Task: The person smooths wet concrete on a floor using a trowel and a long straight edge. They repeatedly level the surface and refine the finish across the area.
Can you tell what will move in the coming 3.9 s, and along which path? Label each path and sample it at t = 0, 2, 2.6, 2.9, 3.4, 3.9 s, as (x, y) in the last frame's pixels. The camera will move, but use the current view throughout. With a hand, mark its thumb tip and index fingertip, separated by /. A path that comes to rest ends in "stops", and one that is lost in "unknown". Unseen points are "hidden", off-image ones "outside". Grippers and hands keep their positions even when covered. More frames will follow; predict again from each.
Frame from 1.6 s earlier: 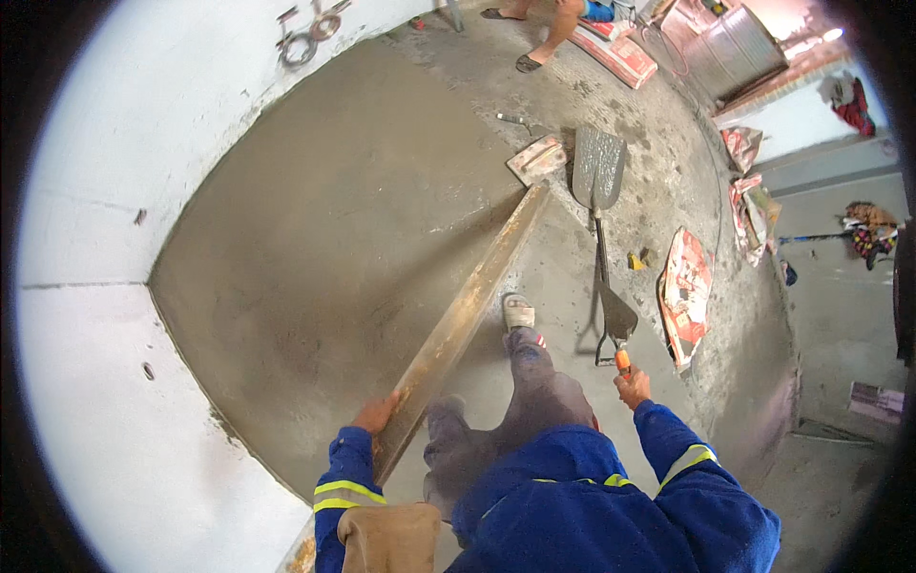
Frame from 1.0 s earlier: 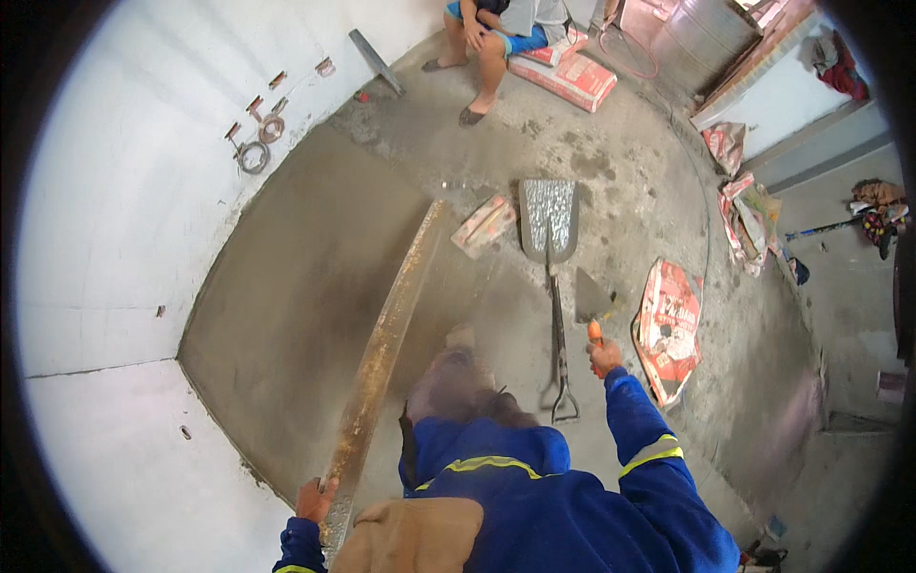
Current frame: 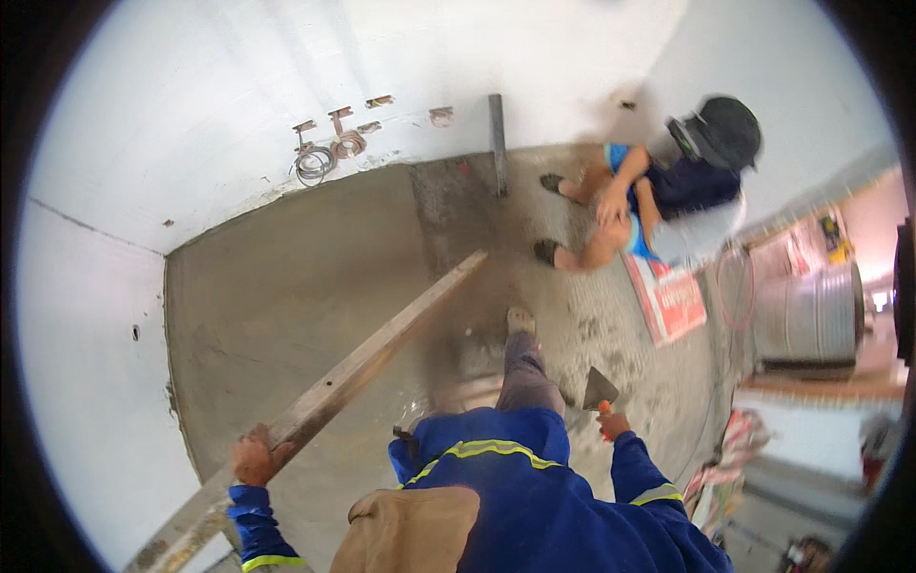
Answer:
long metal straight edge: (308, 413) hidden (278, 222) (291, 230) (316, 218) (310, 206)
orange-handled trowel: (603, 400) (466, 135) (460, 146) stops
right hand: (587, 419)/(593, 427) (473, 162)/(460, 153) (425, 212)/(412, 202) (439, 202)/(427, 190) (472, 206)/(465, 194) (425, 204)/(422, 196)

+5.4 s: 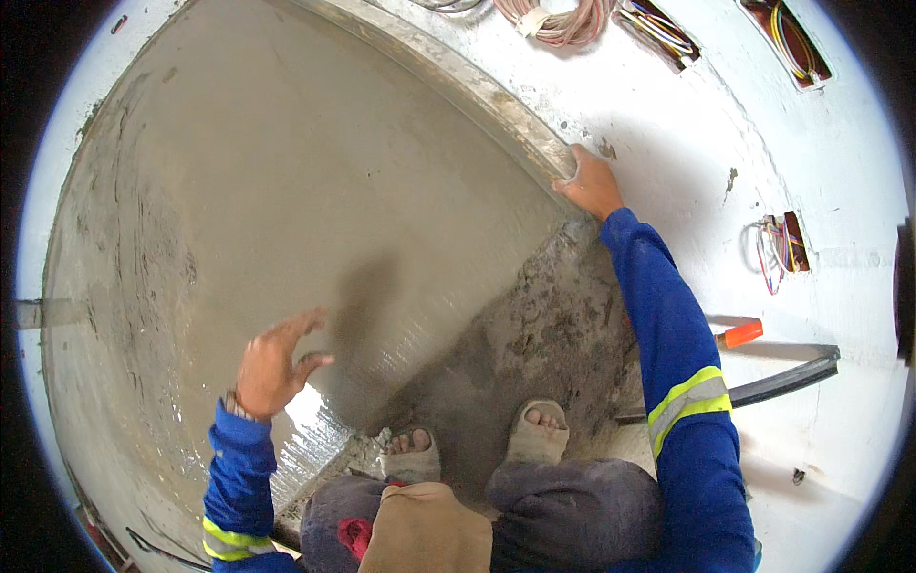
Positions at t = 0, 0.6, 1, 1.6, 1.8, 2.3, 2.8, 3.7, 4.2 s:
long metal straight edge: (437, 60) (433, 56) (433, 61) (450, 70) (437, 59) (436, 65) (434, 72) (430, 73) (413, 69)
left hand: (325, 361)/(317, 309) (369, 390)/(358, 343) (349, 401)/(337, 351) (377, 431)/(373, 371) (433, 430)/(436, 363) (449, 423)/(456, 358) (362, 440)/(358, 379) (409, 434)/(410, 382) (441, 434)/(452, 376)
right hand: (556, 184)/(570, 149) (553, 185)/(554, 135) (550, 184)/(546, 132) (561, 195)/(556, 145) (555, 186)/(549, 136) (555, 195)/(547, 148) (545, 200)/(539, 151) (547, 207)/(543, 157) (533, 198)/(525, 148)

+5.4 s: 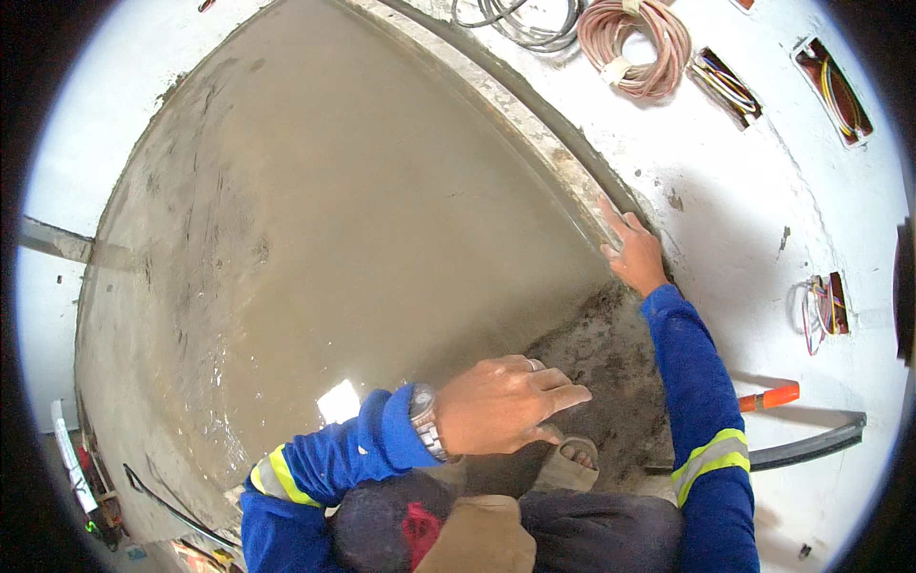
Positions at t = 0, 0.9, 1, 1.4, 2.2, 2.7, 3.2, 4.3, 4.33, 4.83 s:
long metal straight edge: (501, 97) (506, 114) (507, 107) (502, 107) (494, 119) (493, 145) (459, 104) (452, 143) (455, 149) (428, 124)
left hand: (542, 445)/(572, 395) (446, 453)/(462, 403) (454, 448)/(470, 398) (461, 429)/(474, 409) (491, 452)/(504, 416) (495, 450)/(509, 416) (500, 442)/(513, 408) (492, 452)/(507, 416) (491, 452)/(507, 416) (502, 444)/(515, 410)
right hand: (610, 255)/(607, 204) (602, 260)/(599, 212) (600, 251)/(597, 201) (592, 252)/(587, 203) (582, 265)/(577, 212) (584, 304)/(582, 252) (559, 250)/(551, 198) (554, 306)/(547, 251) (557, 314)/(549, 259) (533, 282)/(521, 225)

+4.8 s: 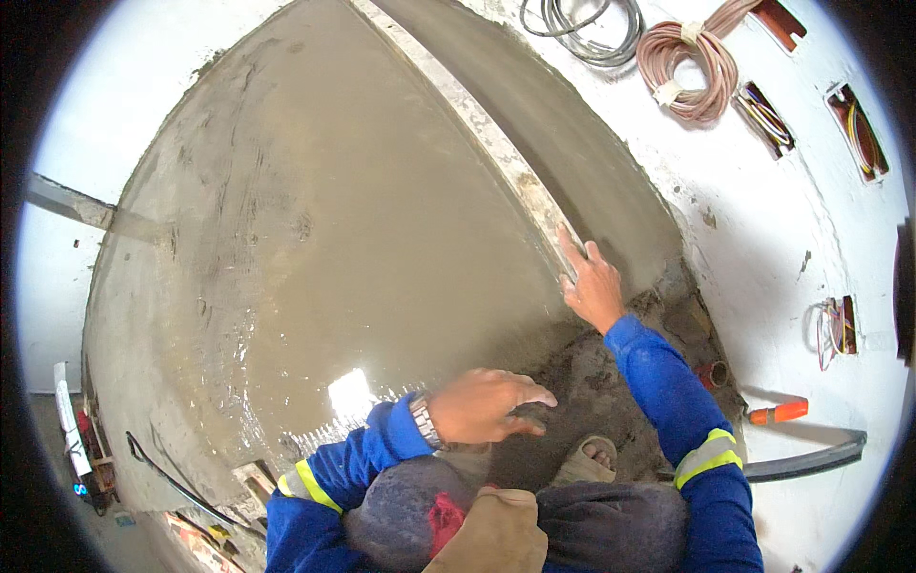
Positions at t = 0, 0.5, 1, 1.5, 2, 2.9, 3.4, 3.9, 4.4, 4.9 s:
long metal straight edge: (481, 123) (487, 157) (467, 141) (479, 178) (479, 201) (469, 211) (450, 180) (459, 194) (453, 176) (449, 174)
orange-handled trowel: (754, 417) (754, 417) (754, 417) (754, 417) (754, 417) (754, 417) (754, 417) (754, 417) (758, 416) (735, 274)
left hand: (538, 435)/(551, 402) (536, 434)/(550, 402) (541, 436)/(552, 403) (538, 437)/(549, 405) (477, 404)/(483, 369) (435, 316)/(434, 286) (524, 262)/(513, 249) (531, 243)/(506, 245) (535, 236)/(511, 239) (531, 236)/(512, 239)
right hand: (569, 284)/(564, 228) (587, 339)/(585, 286) (561, 303)/(556, 247) (565, 339)/(562, 286) (554, 355)/(550, 301) (554, 375)/(547, 321) (547, 378)/(540, 325) (618, 399)/(625, 372) (757, 429)/(759, 425) (705, 277)/(710, 293)

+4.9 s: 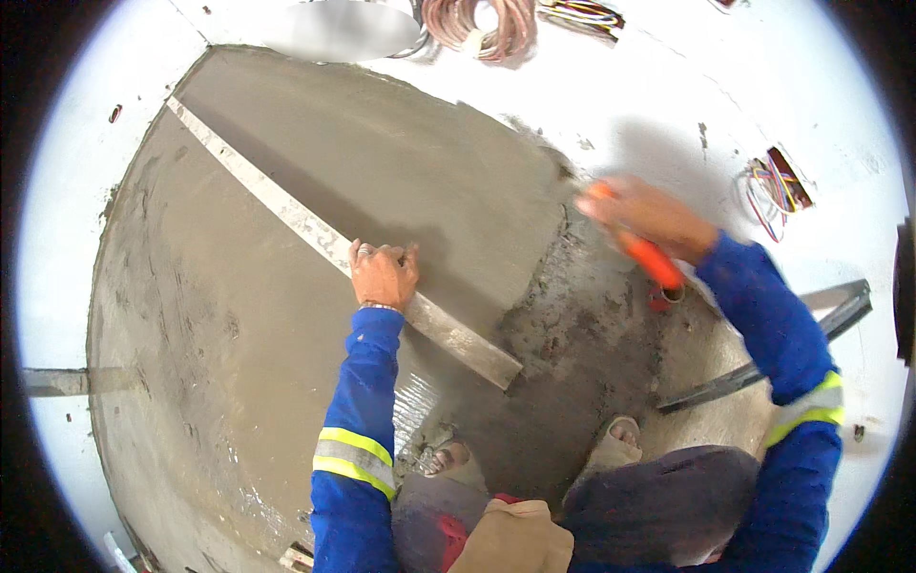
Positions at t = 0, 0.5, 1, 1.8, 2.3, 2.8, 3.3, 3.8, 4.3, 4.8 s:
long metal straight edge: (312, 229) (304, 224) (291, 224) stops
orange-handled trowel: (594, 196) (373, 122) (348, 108) (364, 113) (384, 120) (416, 137) (460, 166) (389, 125) (374, 122) (391, 130)
left hand: (409, 249)/(396, 259) (409, 257)/(398, 271) (409, 270)/(403, 277) (410, 264)/(400, 277) (409, 262)/(398, 275) (404, 259)/(395, 270) (400, 256)/(389, 265) (406, 257)/(395, 267) stops
right hand: (581, 210)/(600, 223) (373, 117)/(366, 138) (351, 102)/(346, 118) (365, 108)/(360, 124) (386, 117)/(381, 135) (417, 135)/(410, 153) (461, 164)/(452, 184) (386, 121)/(385, 137) (375, 112)/(375, 128) (393, 121)/(392, 137)

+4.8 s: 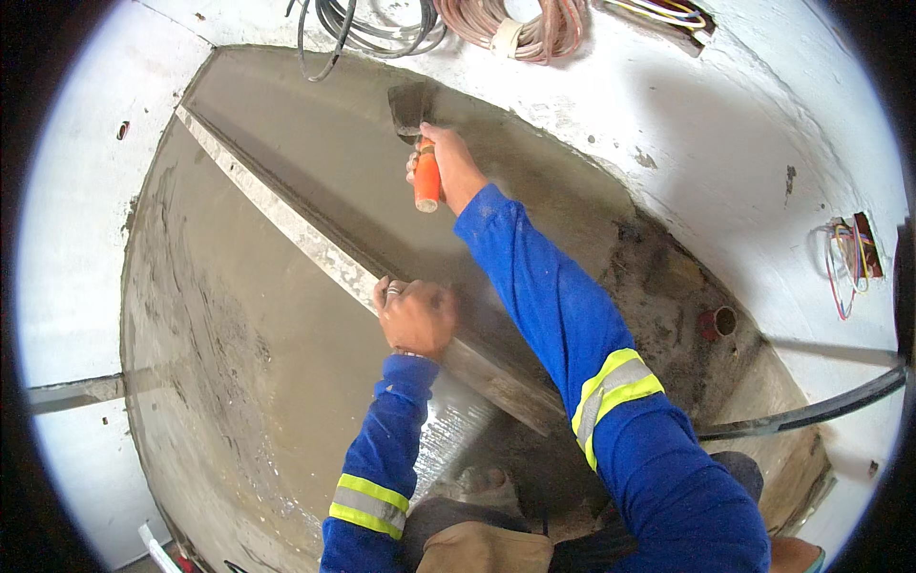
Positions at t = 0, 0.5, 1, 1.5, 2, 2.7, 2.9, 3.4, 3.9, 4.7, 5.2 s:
orange-handled trowel: (419, 140) (452, 155) (485, 177) (514, 196) (555, 234) (597, 288) (621, 278) (657, 277) (658, 257) (534, 156) (463, 112)
right hand: (423, 125)/(423, 143) (455, 144)/(453, 164) (490, 164)/(483, 187) (521, 184)/(510, 208) (562, 227)/(547, 247) (604, 283)/(585, 301) (608, 283)/(613, 288) (654, 280)/(668, 285) (651, 258)/(666, 267) (526, 153)/(556, 166) (450, 110)/(473, 116)

